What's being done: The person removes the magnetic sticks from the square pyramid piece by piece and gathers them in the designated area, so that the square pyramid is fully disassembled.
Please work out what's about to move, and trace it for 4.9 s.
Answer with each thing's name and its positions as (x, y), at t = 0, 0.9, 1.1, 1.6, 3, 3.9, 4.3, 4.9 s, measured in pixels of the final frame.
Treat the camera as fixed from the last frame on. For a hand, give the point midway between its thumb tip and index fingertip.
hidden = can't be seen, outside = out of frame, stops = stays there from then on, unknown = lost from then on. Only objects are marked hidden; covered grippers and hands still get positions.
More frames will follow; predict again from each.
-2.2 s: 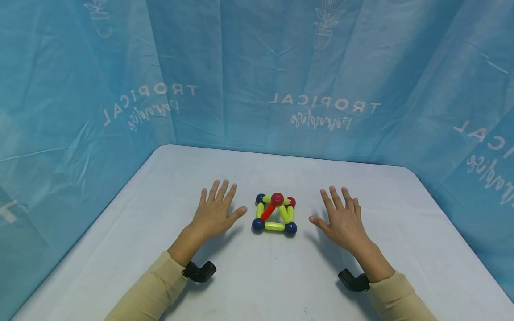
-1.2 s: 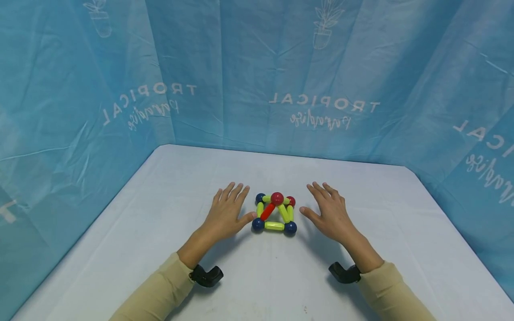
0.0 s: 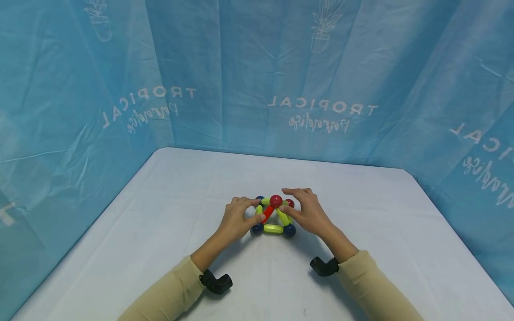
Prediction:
red magnetic stick: (267, 213) (268, 212) (268, 212) (268, 212) (261, 218) (275, 226) stops
left hand: (257, 209) (263, 213) (263, 214) (264, 214) (257, 219) (262, 217) (260, 205) (266, 208)

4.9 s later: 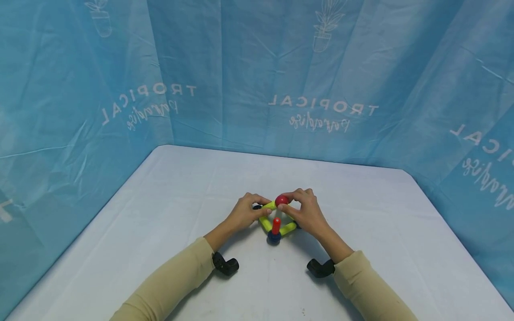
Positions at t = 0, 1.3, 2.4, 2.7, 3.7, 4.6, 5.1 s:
magnetic stick-and-ball frame: (278, 220) (278, 224) (285, 227) (286, 228) (279, 229) (274, 229) (262, 227)
red magnetic ball: (281, 202) (285, 204) (291, 193) (290, 194) (284, 195) (295, 191) (305, 202)
lime-green magnetic stick: hidden (278, 204) (281, 203) (280, 204) (275, 204) (264, 203) (247, 199)
lime-green magnetic stick: (269, 207) (266, 210) (265, 226) (266, 229) (260, 232) (255, 235) (241, 231)
red magnetic stick: (276, 226) (283, 230) (303, 232) (304, 233) (299, 234) (294, 234) (280, 231)
left hand: (267, 207) (259, 211) (262, 230) (259, 229) (272, 205) (260, 204) (245, 202)
right hand: (274, 202) (275, 204) (284, 193) (284, 193) (277, 195) (287, 191) (295, 201)

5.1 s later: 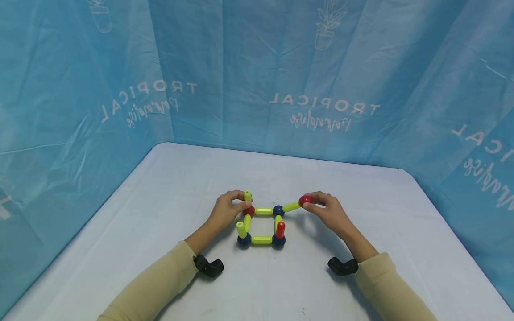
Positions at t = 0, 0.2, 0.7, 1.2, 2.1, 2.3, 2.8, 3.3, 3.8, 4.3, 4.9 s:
magnetic stick-and-ball frame: (263, 226) (260, 225) (253, 221) (248, 218) (244, 221) (243, 222) stops
red magnetic ball: (305, 202) (306, 210) (300, 214) (295, 216) (291, 217) (288, 216) (286, 212) (286, 212) (300, 212) (303, 201) (303, 189)
lime-green magnetic stick: (247, 198) (244, 197) (239, 192) (237, 190) (227, 191) stops
lime-green magnetic stick: (241, 230) (239, 230) (229, 221) (224, 217) (213, 218) stops
red magnetic stick: (280, 230) (278, 229) (266, 225) (261, 222) (252, 224) stops
left hand: (245, 200) (242, 200) (237, 194) (233, 189) (269, 192) (269, 200) (266, 208) (266, 209) (266, 210) (268, 213) (269, 214)
right hand: (296, 200) (297, 209) (293, 215) (289, 216) (284, 216) (282, 216) (280, 212) (278, 211) (292, 211) (296, 200) (298, 188)

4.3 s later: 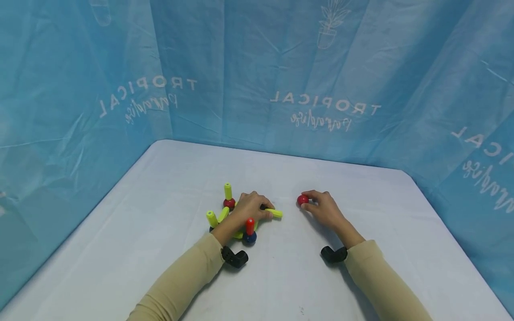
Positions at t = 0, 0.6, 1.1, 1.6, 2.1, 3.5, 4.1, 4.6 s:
magnetic stick-and-ball frame: (239, 223) (239, 223) (251, 225) (253, 226) (252, 226) (293, 237) (295, 240) (296, 240)
red magnetic ball: (303, 201) (304, 189) stops
lime-green magnetic stick: (228, 192) (229, 191) (246, 193) (247, 194) (248, 194) (267, 210) (267, 216) (269, 216)
lime-green magnetic stick: (212, 218) (212, 219) (225, 218) (227, 219) (227, 219) (272, 239) stops
red magnetic stick: (250, 226) (250, 227) (260, 233) (260, 234) (260, 234) (313, 246) (316, 248) (316, 251)
left hand: (267, 212) (268, 213) (282, 222) (265, 190) (245, 191) (262, 209) (261, 216) (263, 215)
right hand: (296, 199) (297, 187) (303, 188) (287, 195) (261, 210) (291, 223) (276, 216) (275, 219)

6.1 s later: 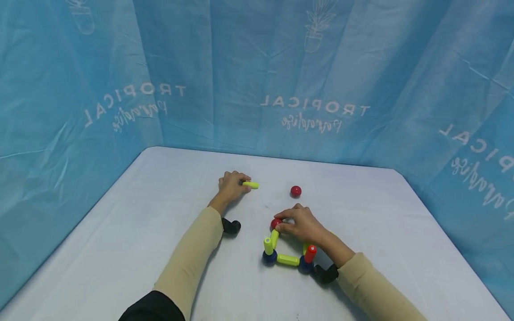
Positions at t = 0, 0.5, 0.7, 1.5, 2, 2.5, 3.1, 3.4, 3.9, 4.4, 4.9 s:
magnetic stick-and-ball frame: (290, 243) (290, 244) (285, 246) (287, 249) (289, 251) (274, 246) (273, 243) (278, 243) (279, 243) (285, 248) (284, 249)
lime-green magnetic stick: (268, 246) (268, 246) (259, 236) (260, 235) (261, 231) (257, 214) (258, 210) (250, 216) (246, 222) (253, 227) (253, 225)
red magnetic stick: (310, 254) (310, 254) (294, 260) (294, 262) (292, 264) (259, 253) (256, 247) (262, 246) (262, 246) (269, 252) (268, 253)
left hand: (245, 183) (234, 189) (235, 206) (250, 231) (257, 234) (253, 216) (257, 210) (248, 214) (244, 223) (251, 227) (250, 224)
right hand: (270, 223) (270, 225) (273, 224) (274, 226) (280, 229) (279, 232) (270, 229) (273, 228) (271, 228) (263, 226) (261, 227)

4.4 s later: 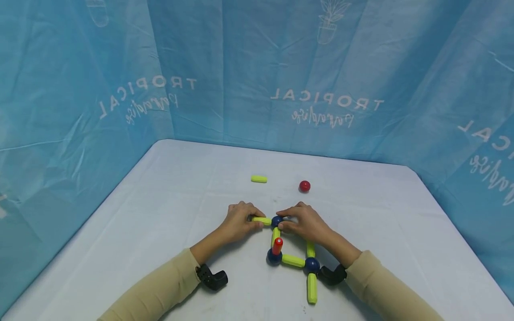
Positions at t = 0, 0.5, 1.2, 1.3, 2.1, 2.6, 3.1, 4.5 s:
magnetic stick-and-ball frame: (293, 243) (292, 244) (293, 244) (294, 244) (294, 245) (294, 245) (295, 246) (273, 249)
lime-green magnetic stick: (262, 221) (261, 219) (252, 188) (254, 184) (258, 184) stops
red magnetic stick: (277, 246) (276, 248) (276, 248) (276, 248) (276, 248) (276, 248) (277, 247) (262, 214)
left hand: (259, 221) (258, 218) (248, 187) (249, 184) (253, 182) (259, 211) (276, 249) (263, 213)
right hand: (271, 220) (270, 221) (271, 222) (271, 222) (272, 221) (271, 223) (272, 223) (275, 233)

